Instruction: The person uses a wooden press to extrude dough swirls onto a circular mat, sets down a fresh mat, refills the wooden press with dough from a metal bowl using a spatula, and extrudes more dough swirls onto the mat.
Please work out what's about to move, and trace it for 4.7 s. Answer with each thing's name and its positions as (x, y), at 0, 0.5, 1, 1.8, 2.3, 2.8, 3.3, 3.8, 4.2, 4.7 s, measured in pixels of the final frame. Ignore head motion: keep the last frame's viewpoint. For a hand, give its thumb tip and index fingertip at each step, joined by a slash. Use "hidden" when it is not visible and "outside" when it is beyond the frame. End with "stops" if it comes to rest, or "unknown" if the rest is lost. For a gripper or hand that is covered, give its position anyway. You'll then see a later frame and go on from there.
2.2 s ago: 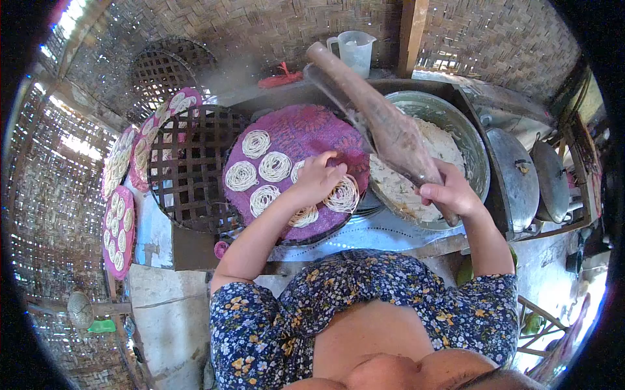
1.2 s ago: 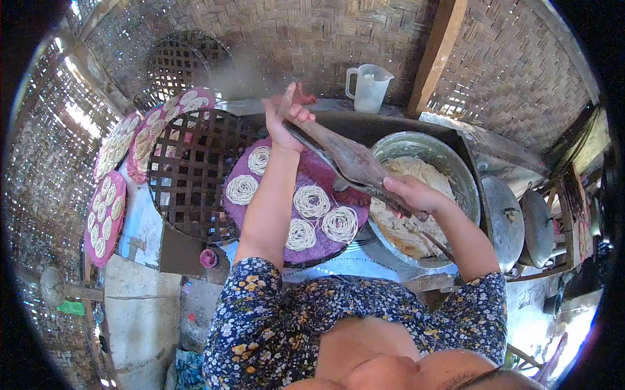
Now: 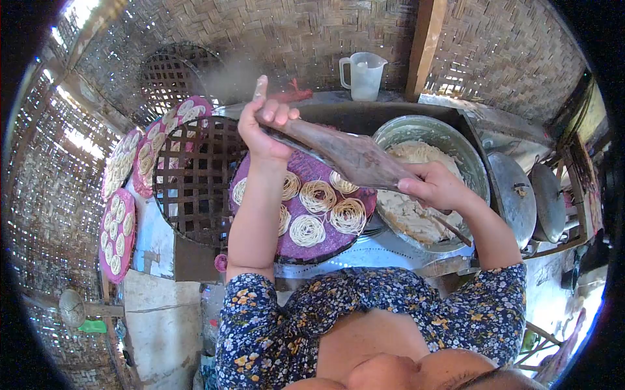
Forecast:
wooden dough press: (355, 159) (375, 157) (394, 133) (197, 262) (184, 296) (187, 295) (181, 291) (182, 294) (191, 300) (456, 227)
dough swirl: (344, 181) (344, 181) (344, 181) (344, 181) (344, 181) (344, 181) (321, 242) (327, 253) (442, 198) hidden
left hand: (259, 98)/(264, 76) (367, 143)/(370, 145) (356, 151)/(351, 156) (201, 241)/(203, 229) (204, 272)/(189, 251) (211, 274)/(197, 250) (211, 277)/(196, 253) (209, 277)/(193, 255) (220, 280)/(212, 262) (427, 242)/(422, 237)
right hand: (399, 183)/(392, 176) (415, 190)/(417, 193) (425, 169)/(425, 178) (369, 156)/(370, 163) (366, 212)/(363, 218) (367, 251)/(367, 245) (323, 251)/(323, 222) (327, 266)/(325, 252) (426, 208)/(431, 198) (464, 233)/(498, 200)

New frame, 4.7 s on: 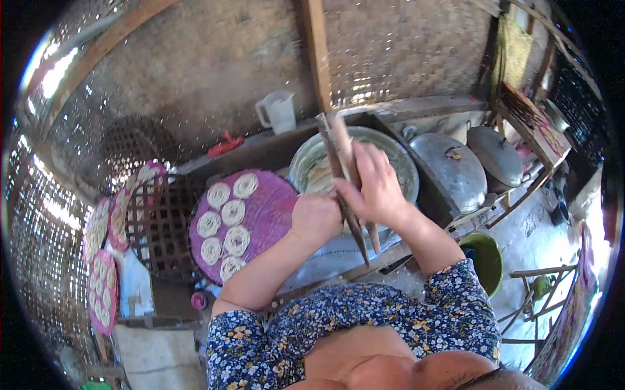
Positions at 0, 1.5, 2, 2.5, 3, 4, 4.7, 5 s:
wooden dough press: (347, 185) (354, 165) (313, 164) (258, 238) (263, 241) (331, 187) (314, 180) (335, 183)
wooden spatula: (391, 209) (391, 209) (378, 210) (364, 210) (360, 213) (374, 149) (387, 119) (378, 142)
left hand: (338, 212)/(331, 209) (345, 176)/(345, 166) (310, 180)/(295, 153) (258, 255)/(223, 222) (267, 261)/(237, 227) (342, 176)/(331, 166) (322, 167)/(311, 162) (339, 174)/(327, 166)
right hand: (344, 182)/(356, 142) (446, 112)/(454, 110) (381, 195)/(379, 185) (392, 199)/(388, 195) (367, 208)/(380, 208) (409, 149)/(394, 138) (415, 120)/(413, 105) (391, 141)/(387, 134)

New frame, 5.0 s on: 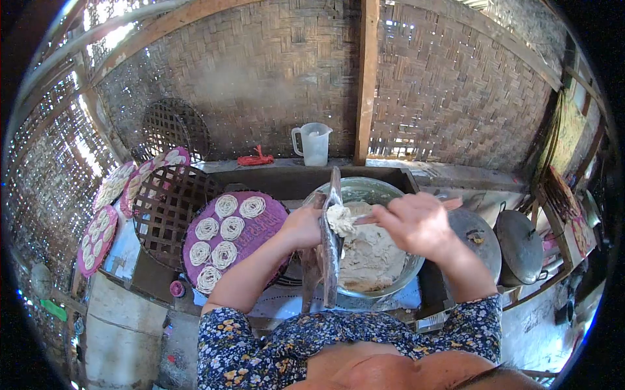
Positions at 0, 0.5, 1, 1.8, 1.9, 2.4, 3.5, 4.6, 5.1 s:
wooden dough press: (328, 239) (299, 225) (315, 237) (307, 211) (334, 217) (319, 206) (262, 218) (225, 229) (189, 241)
wooden spatula: (376, 217) (380, 203) (380, 214) (392, 166) (354, 192) (354, 236) (418, 277) stops
left hand: (334, 232)/(328, 219) (316, 219)/(321, 205) (323, 229)/(321, 214) (320, 213)/(317, 196) (338, 202)/(338, 195) (324, 186)/(325, 188) (250, 218)/(261, 192) (243, 263)/(240, 231) (128, 214)/(153, 149)
right hand: (388, 221)/(386, 213) (400, 214)/(405, 200) (404, 222)/(412, 217) (411, 211)/(411, 198) (379, 228)/(380, 219) (378, 244)/(384, 233) (378, 270)/(349, 256) (236, 283)/(219, 232) (265, 279)/(245, 275)

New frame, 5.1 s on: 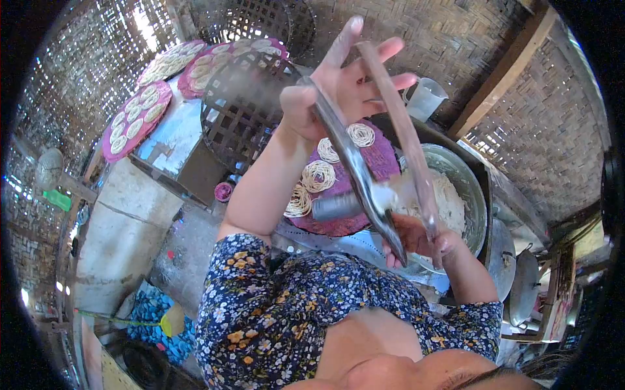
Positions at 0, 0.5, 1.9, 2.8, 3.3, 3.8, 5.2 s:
wooden dough press: (381, 175) (366, 179) (394, 198) (411, 181) (390, 154) (392, 142) (407, 165)
left hand: (318, 101)/(377, 30) (285, 92)/(312, 100) (295, 89)/(328, 104) (348, 195)/(348, 176) (308, 54)/(353, 50) (299, 66)/(338, 55) (385, 154)/(385, 158)
right hand: (445, 247)/(383, 222) (412, 222)/(386, 225) (427, 269)/(416, 236) (426, 243)/(419, 215) (431, 182)/(410, 205) (424, 188)/(420, 194) (429, 210)/(425, 196)

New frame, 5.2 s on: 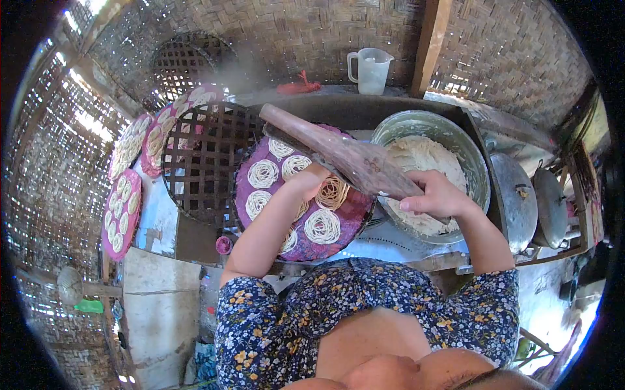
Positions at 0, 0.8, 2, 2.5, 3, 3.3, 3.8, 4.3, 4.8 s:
wooden dough press: (361, 166) (350, 140) (360, 122) (368, 136) (375, 134) (383, 116) (437, 138) (418, 269) (376, 253)
left hand: (341, 158)/(347, 159) (231, 92)/(281, 69) (236, 77)/(268, 56) (248, 82)/(281, 62) (356, 127)/(363, 134) (351, 129)/(360, 147) (308, 150)/(292, 120) (193, 230)/(196, 222) (223, 249)/(226, 244)
right hand: (401, 206)/(396, 187) (401, 165)/(390, 185) (399, 147)/(404, 145) (404, 165)/(408, 161) (407, 165)/(415, 165) (411, 151)/(414, 153) (451, 189)/(446, 191) (448, 301)/(442, 282) (395, 279)/(400, 255)

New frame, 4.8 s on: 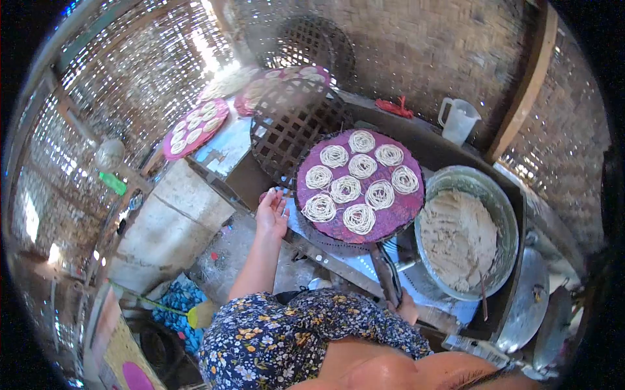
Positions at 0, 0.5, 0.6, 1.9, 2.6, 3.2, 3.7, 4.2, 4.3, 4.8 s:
round purple mat on woven tray: (359, 185) (359, 185) (359, 185) (359, 185) (359, 185) (357, 185) (356, 182) (349, 181) (347, 179) (339, 177)
left hand: (272, 191)/(276, 189) (241, 201)/(247, 201) (232, 195)/(238, 195) (198, 166)/(201, 161) (295, 154)/(299, 146) (307, 163)/(304, 155) (308, 162)/(305, 155) (306, 160)/(304, 153) (305, 160)/(303, 151) (215, 170)/(221, 162)
right hand: (390, 306)/(407, 288) (397, 286)/(411, 273) (394, 275)/(406, 267) (421, 276)/(419, 274) (416, 265)/(421, 263) (416, 221)/(428, 221) (413, 213)/(426, 213) (412, 217)/(423, 216) (412, 217)/(422, 218) (404, 214)/(418, 208)

